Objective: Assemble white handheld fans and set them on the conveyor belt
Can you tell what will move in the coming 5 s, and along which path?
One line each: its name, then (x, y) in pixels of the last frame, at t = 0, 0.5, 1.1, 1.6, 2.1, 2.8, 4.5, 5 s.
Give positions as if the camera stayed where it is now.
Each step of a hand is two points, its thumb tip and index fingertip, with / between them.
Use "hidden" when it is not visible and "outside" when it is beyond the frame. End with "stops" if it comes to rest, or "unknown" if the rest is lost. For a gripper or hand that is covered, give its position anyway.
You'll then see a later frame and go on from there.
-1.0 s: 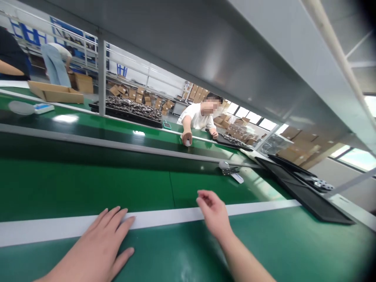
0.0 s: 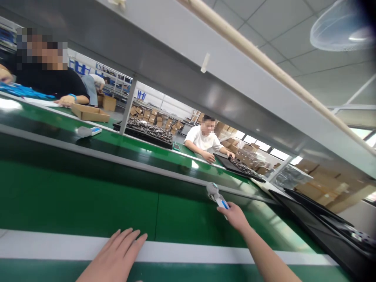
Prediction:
white handheld fan with blue battery: (219, 200) (166, 259) (157, 281) outside outside outside (178, 199) (178, 199)
white handheld fan with blue battery: hidden hidden hidden hidden hidden hidden (241, 209) (212, 250)
left hand: (140, 276)/(148, 240) outside/(147, 233) (149, 279)/(156, 261) (147, 273)/(159, 263) outside/(164, 281) outside unknown
right hand: (218, 206)/(221, 209) outside (162, 272)/(159, 280) outside outside outside (233, 214)/(236, 214) (218, 280)/outside

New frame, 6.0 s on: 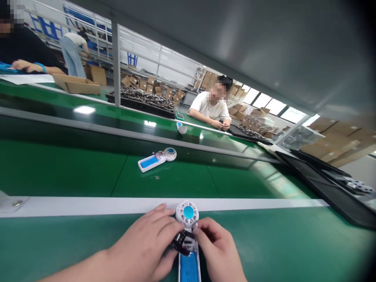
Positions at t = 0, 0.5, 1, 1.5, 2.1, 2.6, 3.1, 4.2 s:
white handheld fan with blue battery: (188, 239) (177, 244) (178, 246) (179, 245) (178, 247) (178, 249) (178, 247) (184, 164)
left hand: (172, 243)/(186, 227) (171, 237)/(185, 229) (169, 242)/(183, 229) (168, 244)/(183, 231) (167, 245)/(182, 234) (167, 250)/(183, 239) (168, 243)/(186, 231) (160, 227)/(171, 209)
right hand: (193, 226)/(192, 234) (180, 238)/(176, 252) (185, 239)/(183, 254) (185, 237)/(184, 254) (181, 240)/(179, 252) (181, 244)/(176, 253) (183, 238)/(181, 247) (189, 159)/(189, 165)

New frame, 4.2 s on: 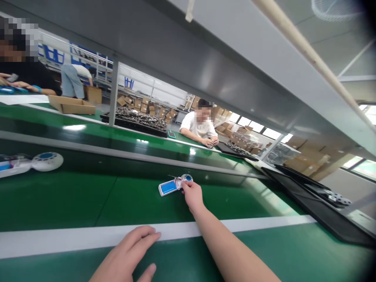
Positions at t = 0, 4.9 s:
white handheld fan with blue battery: (176, 185) (42, 174)
left hand: (149, 261)/(162, 238) (149, 277)/(158, 230)
right hand: (181, 179)/(182, 186) outside/(172, 281)

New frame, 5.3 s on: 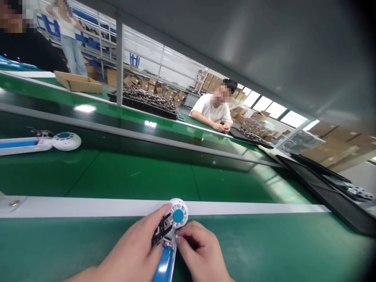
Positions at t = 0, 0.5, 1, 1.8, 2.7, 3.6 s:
white handheld fan with blue battery: (170, 240) (167, 242) (167, 242) (172, 251) (176, 250) (175, 247)
left hand: (160, 234)/(171, 205) (166, 235)/(168, 205) (165, 233)/(171, 206) (168, 242)/(177, 237) (169, 253)/(180, 240) (169, 244)/(181, 230)
right hand: (181, 237)/(174, 242) (177, 242)/(174, 249) (179, 241)/(179, 250) (184, 248)/(180, 256) (188, 246)/(183, 255) (184, 242)/(179, 250)

